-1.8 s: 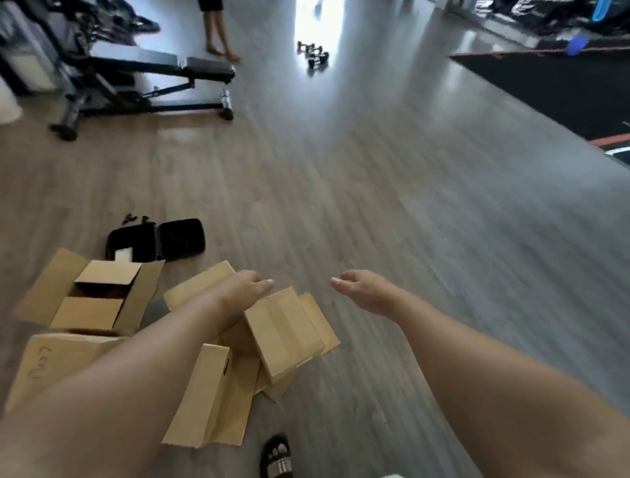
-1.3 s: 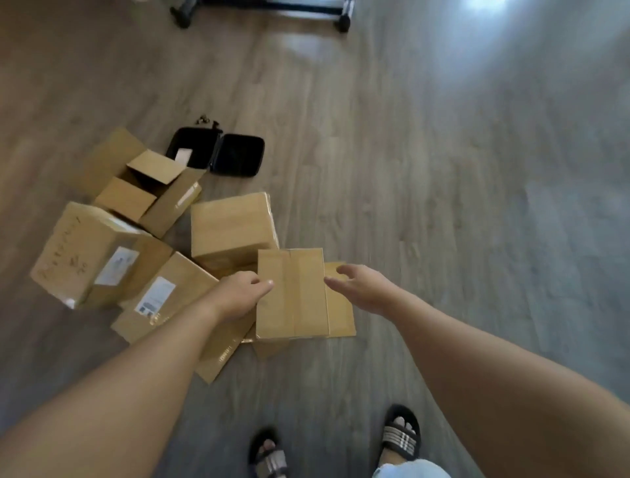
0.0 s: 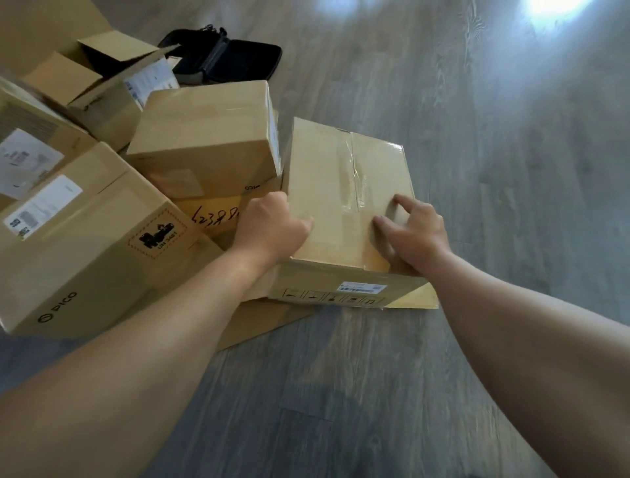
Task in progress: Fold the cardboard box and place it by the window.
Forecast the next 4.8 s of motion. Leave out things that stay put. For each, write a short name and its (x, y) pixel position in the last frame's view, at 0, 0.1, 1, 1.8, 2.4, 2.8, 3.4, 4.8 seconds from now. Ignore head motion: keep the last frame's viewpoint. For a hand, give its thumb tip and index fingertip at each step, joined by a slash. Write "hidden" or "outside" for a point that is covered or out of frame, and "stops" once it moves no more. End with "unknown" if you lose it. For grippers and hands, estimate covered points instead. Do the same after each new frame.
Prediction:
brown PICO cardboard box: (346, 212) (355, 204) (342, 171) (322, 175) (328, 166) (363, 153) (388, 209) (411, 203)
left hand: (305, 218)/(291, 224) (329, 196)/(314, 203) (384, 196)/(401, 192) (300, 223)/(289, 230) (313, 212)/(298, 206) (368, 197)/(385, 153) (351, 250)/(343, 206) (370, 221)/(350, 206)
right hand: (373, 216)/(392, 197) (390, 205)/(408, 189) (408, 175)/(417, 158) (358, 168)/(368, 141) (360, 159)/(374, 136) (420, 166)/(427, 155) (473, 152)/(448, 157) (379, 233)/(397, 239)

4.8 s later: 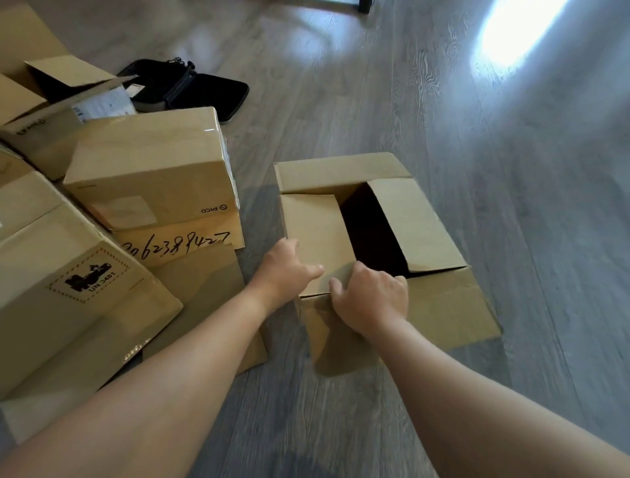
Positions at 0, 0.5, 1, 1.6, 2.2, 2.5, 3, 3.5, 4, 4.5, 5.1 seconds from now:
brown PICO cardboard box: (366, 246) (348, 244) (336, 235) (337, 231) (343, 236) (366, 238) (408, 238) stops
flat cardboard sheets: (207, 306) (207, 306) (207, 306) (207, 306) (207, 306) (207, 306) (207, 306) (207, 306) (210, 317) (237, 299) (175, 251)
left hand: (324, 266)/(305, 248) (307, 281)/(283, 231) (252, 235)/(246, 270) (275, 258)/(285, 233) (276, 260)/(272, 243) (318, 268)/(311, 242) (294, 267)/(287, 240) (169, 355)/(161, 358) (183, 370)/(175, 364) (207, 328)/(187, 321) (131, 288)/(112, 276)
right hand: (333, 278)/(352, 284) (319, 278)/(326, 240) (273, 278)/(279, 236) (323, 258)/(340, 235) (379, 263)/(405, 249) (410, 265)/(446, 247) (333, 261)/(345, 237) (239, 342)/(247, 313) (241, 344)/(256, 308) (259, 328)/(279, 291) (202, 293)/(226, 265)

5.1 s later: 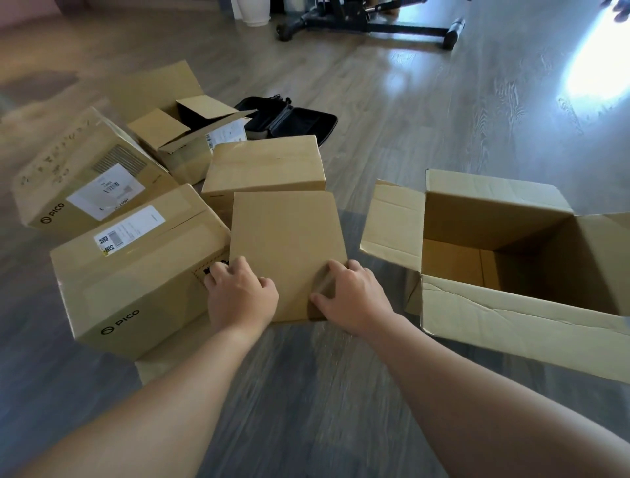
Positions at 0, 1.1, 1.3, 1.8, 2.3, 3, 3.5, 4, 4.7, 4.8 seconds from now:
brown PICO cardboard box: (507, 264) (507, 264) (507, 264) (507, 264) (507, 264) (484, 263) (447, 265) (415, 265) stops
flat cardboard sheets: (287, 254) (437, 262) (437, 259) (443, 266) (467, 264) (466, 277) (408, 271) stops
left hand: (257, 280)/(242, 269) (450, 308)/(437, 309) (439, 297)/(430, 295) (409, 244)/(400, 217) (441, 259)/(410, 238) (464, 270)/(445, 275) (410, 269)/(397, 286) (346, 260)/(337, 266) (315, 237)/(299, 248) (320, 236)/(306, 245)
right hand: (312, 294)/(330, 272) (490, 275)/(514, 278) (494, 273)/(528, 275) (481, 298)/(525, 289) (532, 295)/(536, 297) (538, 285)/(542, 284) (492, 285)/(497, 289) (465, 288)/(473, 284) (548, 297)/(570, 293) (544, 294)/(567, 288)

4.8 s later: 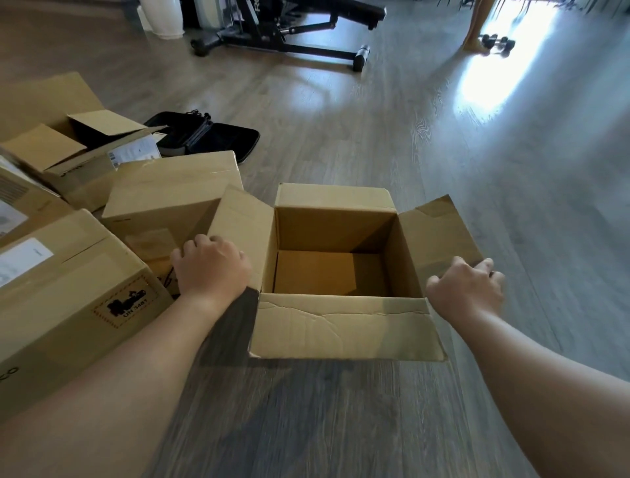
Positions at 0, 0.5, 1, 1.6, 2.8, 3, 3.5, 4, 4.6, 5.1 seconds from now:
brown PICO cardboard box: (340, 266) (338, 261) (336, 262) (335, 260) (362, 282) (367, 284) (373, 286) (367, 295) (359, 294) (289, 222)
left hand: (236, 252)/(221, 263) (296, 271)/(301, 254) (246, 290)/(280, 270) (271, 282)/(269, 278) (303, 293)/(306, 272) (312, 293)/(311, 273) (320, 293)/(316, 284) (323, 276)/(301, 251) (316, 267)/(302, 246) (238, 199)/(214, 181)
right hand: (439, 281)/(456, 273) (385, 289)/(382, 249) (429, 300)/(397, 279) (413, 279)/(406, 283) (407, 258)/(414, 248) (411, 254)/(416, 243) (429, 245)/(436, 230) (429, 273)/(441, 256) (395, 288)/(407, 274) (331, 213)/(344, 195)

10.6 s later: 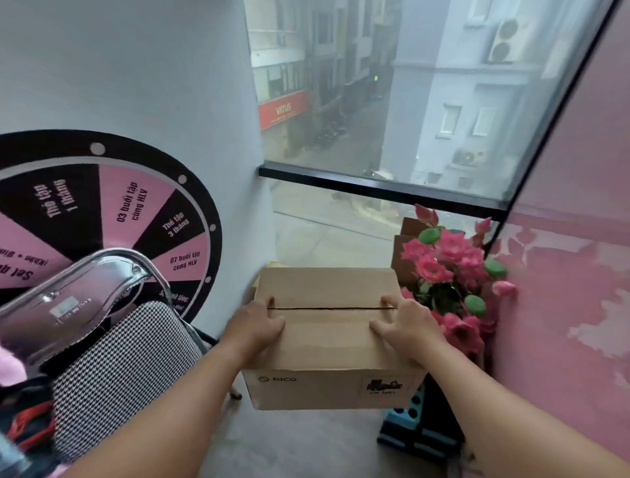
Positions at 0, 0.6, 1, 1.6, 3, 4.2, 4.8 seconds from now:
brown PICO cardboard box: (330, 335) (296, 221) (296, 209) (286, 235) (283, 253) (297, 214) hidden
left hand: (281, 312)/(275, 295) (272, 225)/(268, 217) (270, 215)/(274, 210) (266, 238)/(268, 232) (264, 253)/(266, 249) (366, 194)/(362, 201) (440, 276)/(448, 286)
right hand: (366, 318)/(378, 296) (323, 229)/(331, 223) (318, 220)/(322, 216) (302, 246)/(307, 243) (296, 264)/(303, 259) (376, 201)/(388, 214) (438, 316)/(445, 342)

